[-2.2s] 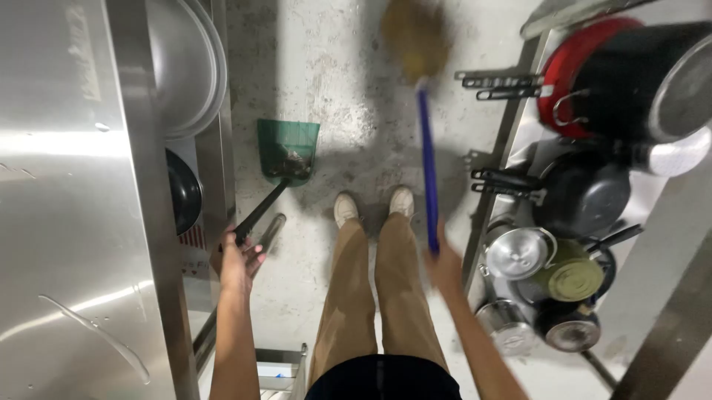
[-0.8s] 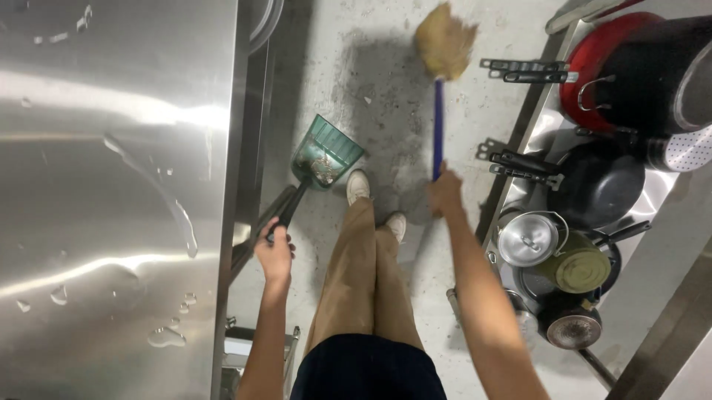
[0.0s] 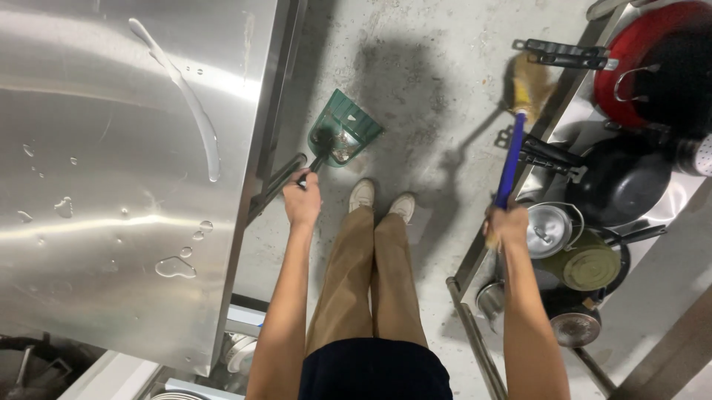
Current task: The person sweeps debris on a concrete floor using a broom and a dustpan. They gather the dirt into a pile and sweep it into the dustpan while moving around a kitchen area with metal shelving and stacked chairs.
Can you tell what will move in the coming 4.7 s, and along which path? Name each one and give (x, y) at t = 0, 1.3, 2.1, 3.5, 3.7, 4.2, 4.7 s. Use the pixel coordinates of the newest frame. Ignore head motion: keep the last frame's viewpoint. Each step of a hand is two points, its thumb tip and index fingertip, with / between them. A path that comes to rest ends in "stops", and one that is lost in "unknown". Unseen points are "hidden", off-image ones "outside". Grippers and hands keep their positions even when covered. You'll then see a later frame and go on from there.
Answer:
broom with blue handle: (518, 133) (362, 189) (382, 117) (408, 181) (425, 134) (348, 191) (447, 243)
green dustpan with long black handle: (339, 133) (318, 160) (314, 169) (328, 183) (327, 192) (311, 213) (309, 229)
left hand: (312, 174)/(312, 171) (297, 205)/(296, 199) (282, 225)/(281, 219) (266, 267)/(274, 271) (266, 285)/(270, 278) (283, 278)/(290, 282) (263, 312)/(263, 303)
right hand: (490, 211)/(492, 203) (372, 283)/(383, 257) (399, 202)/(400, 180) (429, 316)/(443, 275) (438, 235)/(452, 197) (385, 269)/(385, 241) (467, 351)/(474, 316)

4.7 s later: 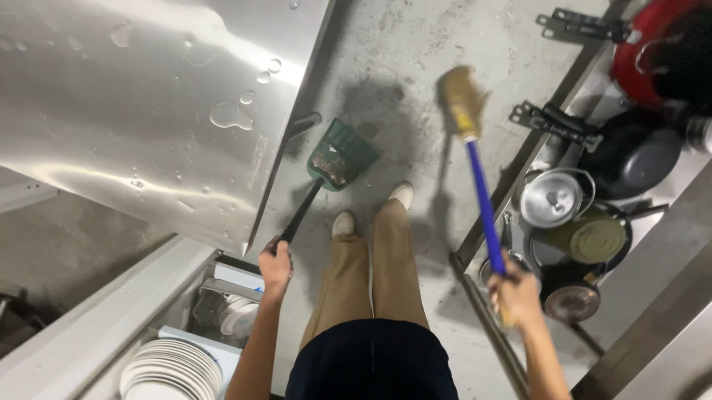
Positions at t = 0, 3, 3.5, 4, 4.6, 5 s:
broom with blue handle: (478, 178) (460, 198) (459, 153) (480, 159) (426, 265) (452, 199)
green dustpan with long black handle: (336, 163) hidden hidden (330, 186) (338, 207) (343, 217)
right hand: (494, 282)/(501, 252) (394, 226)/(384, 228) (405, 230)/(409, 228) (439, 214)/(442, 216) (373, 325)/(369, 324) (416, 268)/(431, 256)

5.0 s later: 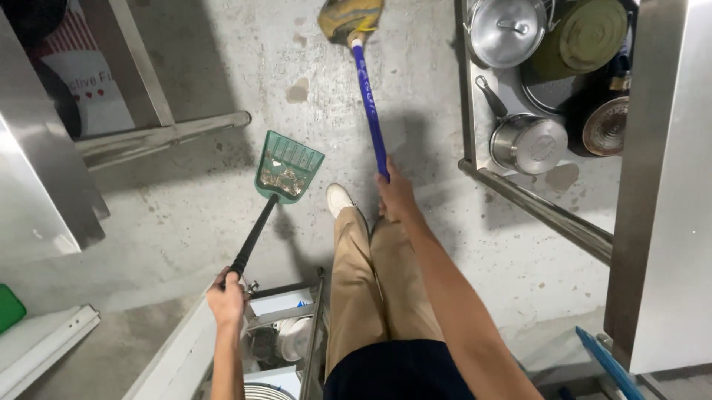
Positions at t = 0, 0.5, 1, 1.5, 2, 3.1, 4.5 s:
broom with blue handle: (364, 80) (435, 220) (421, 153) (422, 250) (372, 205) (463, 279) (386, 394)
green dustpan with long black handle: (285, 176) (300, 190) (298, 157) (297, 146) (318, 123) (414, 205) (570, 365)
left hand: (233, 273)/(231, 267) (239, 328)/(235, 314) (197, 371)/(199, 343) (166, 378)/(180, 343) (173, 384)/(190, 344) outside/(265, 384) (558, 344)/(543, 317)
right hand: (376, 176)/(389, 156) (468, 308)/(472, 287) (427, 234)/(433, 215) (441, 366)/(445, 341) (400, 275)/(399, 263) (480, 350)/(474, 348) outside

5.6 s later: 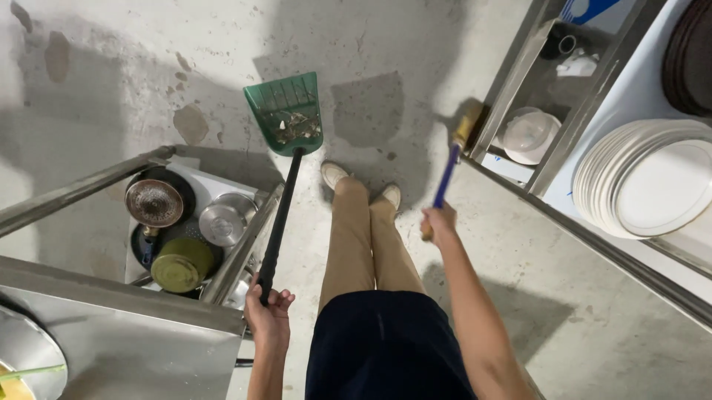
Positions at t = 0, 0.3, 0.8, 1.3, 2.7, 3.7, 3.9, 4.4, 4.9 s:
broom with blue handle: (451, 164) (373, 146) (428, 148) (457, 113) outside outside outside outside outside
green dustpan with long black handle: (289, 122) (291, 126) (286, 126) (268, 119) (306, 96) (301, 37) (308, 19) (303, 2) (300, 3)
left hand: (256, 289)/(260, 271) (262, 283)/(264, 268) (257, 281)/(261, 269) (256, 273)/(256, 262) (304, 240)/(302, 237) (275, 151)/(283, 151) (269, 136)/(278, 134) (261, 75)/(271, 84) (267, 70)/(275, 71)
right hand: (423, 210)/(427, 206) (374, 223)/(380, 195) (402, 198)/(406, 195) (451, 210)/(470, 185) (491, 97)/(502, 65) outside (493, 9)/outside (528, 16)/(538, 3) (500, 73)/(506, 45)

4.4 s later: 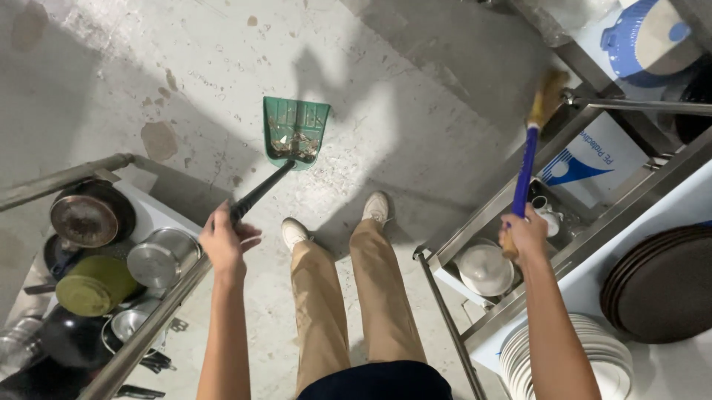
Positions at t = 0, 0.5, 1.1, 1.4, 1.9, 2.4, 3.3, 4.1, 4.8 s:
broom with blue handle: (530, 153) (457, 171) (395, 186) (453, 87) (395, 101) outside (469, 3) outside (353, 16)
green dustpan with long black handle: (295, 139) (292, 137) (290, 138) (289, 130) (286, 103) (286, 92) (268, 48) (319, 77) (248, 91)
left hand: (224, 205)/(235, 205) (233, 196)/(244, 193) (230, 202)/(241, 194) (223, 196)/(234, 188) (219, 199)/(230, 188) (237, 207)/(238, 206) (247, 219)/(243, 209) (278, 237)/(271, 228) (262, 259)/(254, 251)
right hand: (501, 218)/(514, 205) (456, 282)/(471, 249) (412, 285)/(420, 248) (451, 201)/(470, 164) (424, 210)/(429, 172) (510, 79)/(521, 40) (531, 106)/(532, 70) (541, 120)/(541, 82) (433, 148)/(425, 101)

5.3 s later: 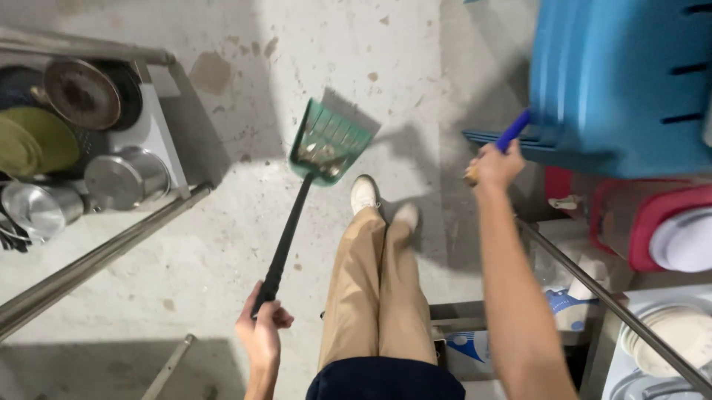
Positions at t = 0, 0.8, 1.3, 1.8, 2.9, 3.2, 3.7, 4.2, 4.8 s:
broom with blue handle: (513, 131) (452, 129) (459, 109) (464, 122) (355, 183) (323, 216) (338, 337) (334, 247) (275, 313)
green dustpan with long black handle: (325, 150) (319, 108) (293, 124) (272, 140) (214, 204) (193, 252) (185, 363) outside outside
left hand: (273, 302)/(260, 284) (274, 238)/(263, 227) (250, 243)/(240, 233) (211, 284)/(209, 272) (210, 396)/(216, 374) outside outside outside outside
right hand: (486, 152)/(514, 130) (446, 230)/(461, 204) (458, 178)/(450, 193) (448, 219)/(459, 197) (370, 231)/(374, 227) (389, 327)/(387, 274) (390, 348)/(378, 324) (424, 261)/(401, 223) (331, 308)/(323, 290)

